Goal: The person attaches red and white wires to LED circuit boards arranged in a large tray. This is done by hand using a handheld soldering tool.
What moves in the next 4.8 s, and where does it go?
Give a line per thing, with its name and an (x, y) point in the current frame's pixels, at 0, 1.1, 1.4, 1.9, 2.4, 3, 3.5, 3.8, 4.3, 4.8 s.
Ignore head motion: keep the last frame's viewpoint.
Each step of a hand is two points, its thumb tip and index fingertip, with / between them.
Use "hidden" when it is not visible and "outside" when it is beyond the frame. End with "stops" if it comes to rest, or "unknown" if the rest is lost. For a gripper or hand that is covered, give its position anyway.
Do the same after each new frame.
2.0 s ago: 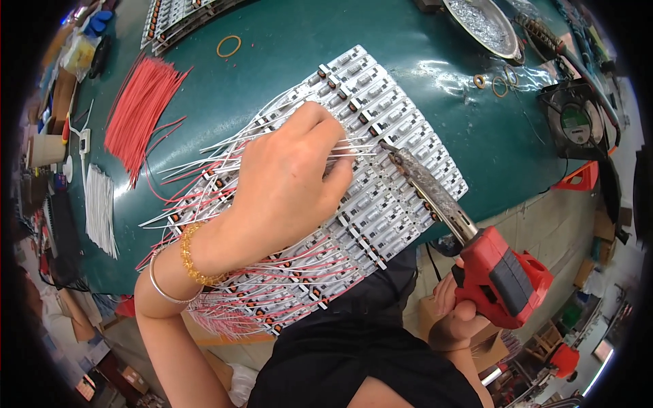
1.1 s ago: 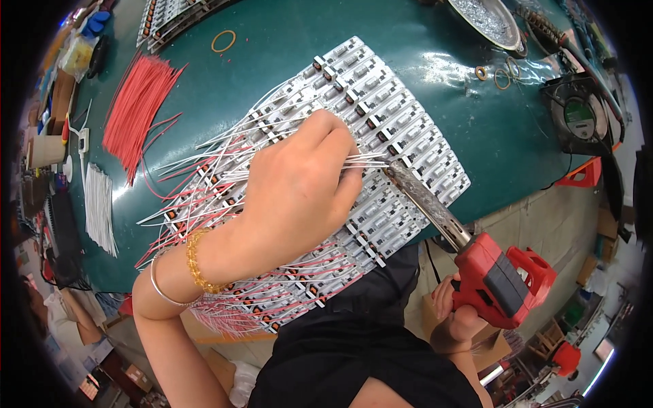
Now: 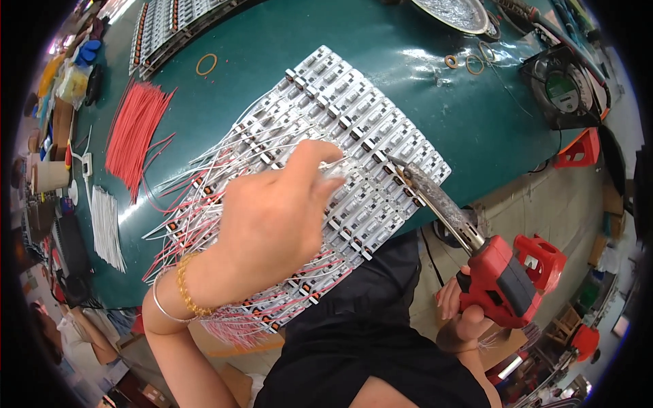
red soldering gun: (492, 259) (482, 265) (484, 271) (477, 273) (485, 274) (484, 289) (482, 293) (484, 291) (475, 293) (489, 292)
small bunch of white wires: (329, 174) (346, 169) (344, 192) (355, 185) (356, 182) (374, 191) (376, 193) (377, 194) (382, 205) hidden
left hand: (326, 182)/(323, 175) (341, 177)/(335, 173) (345, 199)/(343, 195) (353, 187)/(345, 183) (355, 185)/(347, 184) (362, 197)/(360, 205) (361, 196)/(360, 202) (362, 197)/(359, 199) (368, 209)/(369, 212) (368, 203)/(366, 207)
right hand: (476, 324)/(457, 254) (491, 299)/(458, 296) (466, 330)/(451, 260) (470, 306)/(453, 295) (475, 317)/(464, 270) (460, 343)/(452, 312) (442, 334)/(449, 326) (457, 335)/(449, 328) (454, 336)/(450, 328) (464, 344)/(460, 295)

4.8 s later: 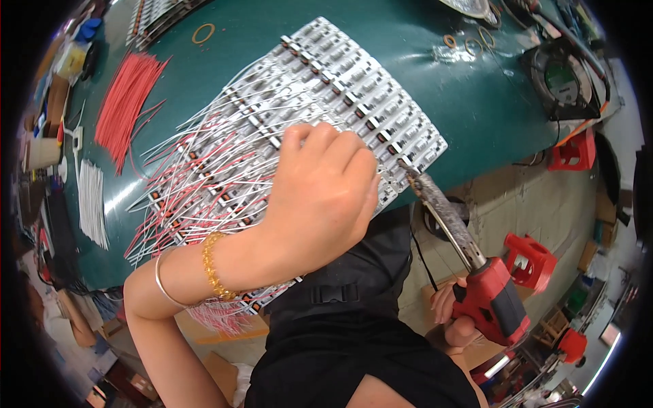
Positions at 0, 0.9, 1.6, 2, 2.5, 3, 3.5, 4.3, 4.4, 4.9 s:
red soldering gun: (487, 280) (520, 255) (510, 252) (506, 263) (485, 297) (481, 298) (519, 264) (507, 236) (509, 231) (505, 221)
single white wire: hidden hidden (94, 184) (104, 168) (389, 200) (392, 195) hidden hidden hidden hidden
left hand: (363, 181)/(361, 183) (96, 192)/(94, 195) (102, 189)/(98, 188) (102, 181)/(100, 176) (373, 200)/(374, 200) (370, 198)/(370, 199) (339, 170)/(337, 153) (141, 141)/(139, 129) (144, 124)/(143, 112) (120, 103)/(122, 101)
right hand: (462, 334)/(456, 284) (500, 297)/(490, 244) (494, 297)/(486, 247) (485, 321)/(475, 257) (470, 347)/(461, 282) (442, 338)/(444, 323) (496, 315)/(493, 255) (489, 282)/(482, 231) (490, 280)/(483, 229) (489, 268)/(479, 220)

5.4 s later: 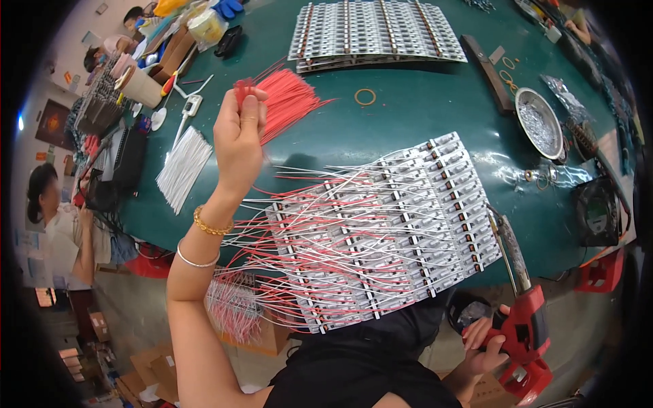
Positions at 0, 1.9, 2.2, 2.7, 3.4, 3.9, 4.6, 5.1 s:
red soldering gun: (527, 304) (498, 245) (492, 240) (567, 263) (522, 273) (496, 264) (515, 277) (496, 276)
small bunch of red wires: (246, 94) hidden (393, 149) (395, 150) (401, 157) (406, 158) (404, 162) (411, 172)
right hand: (504, 339)/(506, 300) (475, 291)/(466, 292) (468, 283)/(471, 276) (529, 308)/(525, 273) (507, 319)/(495, 274) (471, 310)/(471, 292) (495, 323)/(489, 275) (467, 324)/(471, 293)

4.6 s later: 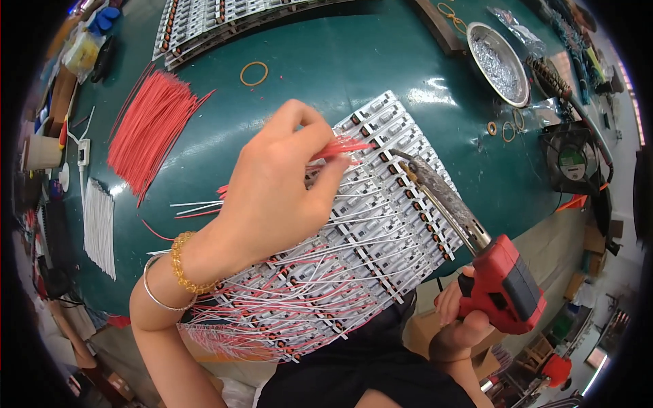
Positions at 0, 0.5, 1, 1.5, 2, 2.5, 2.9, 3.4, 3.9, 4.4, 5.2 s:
red soldering gun: (495, 261) (469, 252) (478, 257) (482, 270) (461, 273) (474, 268) (496, 280) (471, 275) (490, 279) (496, 286) (485, 289)
small bunch of red wires: (326, 151) (340, 160) (342, 160) (345, 169) (347, 174) (350, 166) (342, 190) (353, 186) (363, 184) (353, 193) (376, 199)
left hand: (336, 158)/(326, 152) (340, 167)/(331, 160) (340, 168)/(330, 161) (346, 178)/(339, 168) (347, 181)/(339, 171) (346, 174)/(340, 167) (338, 179)/(337, 178) (351, 189)/(344, 183) (358, 190)/(347, 185) (358, 196)/(354, 192) (359, 199)/(359, 198)
right hand: (478, 325)/(462, 255) (447, 319)/(443, 269) (460, 322)/(452, 259) (469, 331)/(445, 315) (424, 319)/(429, 304) (437, 311)/(440, 283) (481, 337)/(466, 271) (437, 313)/(437, 294) (464, 336)/(456, 278) (479, 343)/(464, 278) (464, 340)/(460, 285)

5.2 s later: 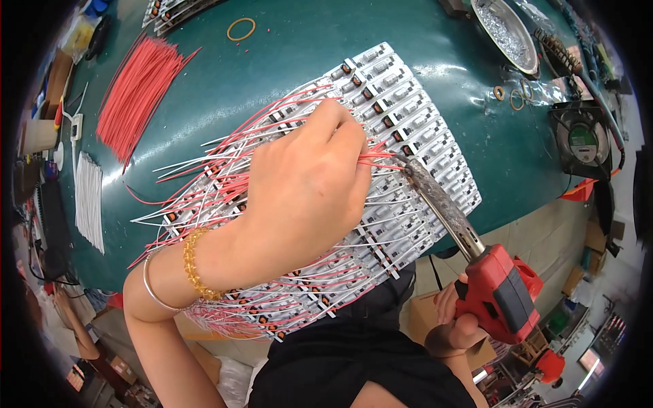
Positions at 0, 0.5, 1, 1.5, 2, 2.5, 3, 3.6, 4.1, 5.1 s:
red soldering gun: (489, 269) (504, 280) (473, 281) (481, 280) (486, 288) (481, 292) (496, 294) (479, 301) (494, 302) (481, 298)
small bunch of red wires: (365, 157) (359, 179) (356, 182) (358, 178) (367, 193) (368, 196) (373, 204) (377, 209) (378, 208) (384, 210)
left hand: (347, 157)/(346, 155) (365, 175)/(360, 174) (353, 174)/(347, 175) (355, 179)/(351, 176) (364, 187)/(358, 185) (369, 188)/(361, 188) (377, 194)/(372, 195) (376, 198)/(372, 197) (379, 201)/(381, 198) (380, 206)/(381, 203)
right hand: (464, 324)/(461, 264) (483, 341)/(469, 267) (432, 320)/(446, 321) (446, 333)/(444, 315) (473, 341)/(453, 310) (434, 330)/(447, 335) (473, 349)/(462, 278) (435, 345)/(446, 334) (476, 348)/(452, 335) (449, 344)/(446, 328)

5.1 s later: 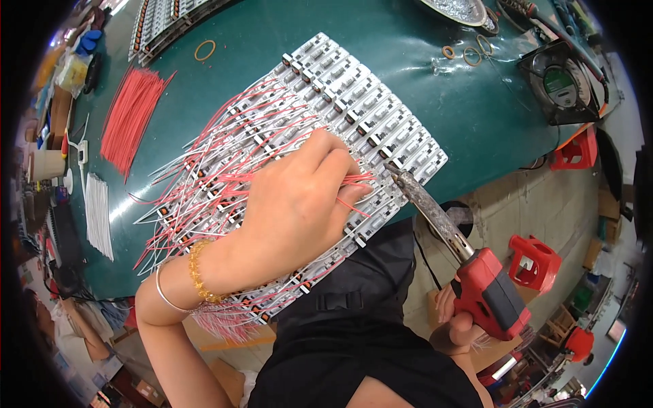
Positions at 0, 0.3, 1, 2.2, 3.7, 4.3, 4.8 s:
red soldering gun: (479, 271) (491, 279) (476, 278) (488, 284) (487, 288) (515, 292) (570, 101)
small bunch of red wires: (349, 184) (288, 184) (359, 190) (367, 190) (377, 197) (385, 196) (379, 200)
left hand: (345, 181)/(343, 177) (297, 154)/(317, 138) (360, 192)/(350, 188) (355, 193)/(353, 188) (365, 197)/(362, 198) (368, 198)/(361, 198) (370, 204)/(362, 199)
right hand: (447, 323)/(447, 308) (469, 324)/(454, 303) (462, 333)/(448, 318) (471, 338)/(453, 321) (469, 341)/(454, 320) (493, 348)/(479, 298) (545, 135)/(544, 115)

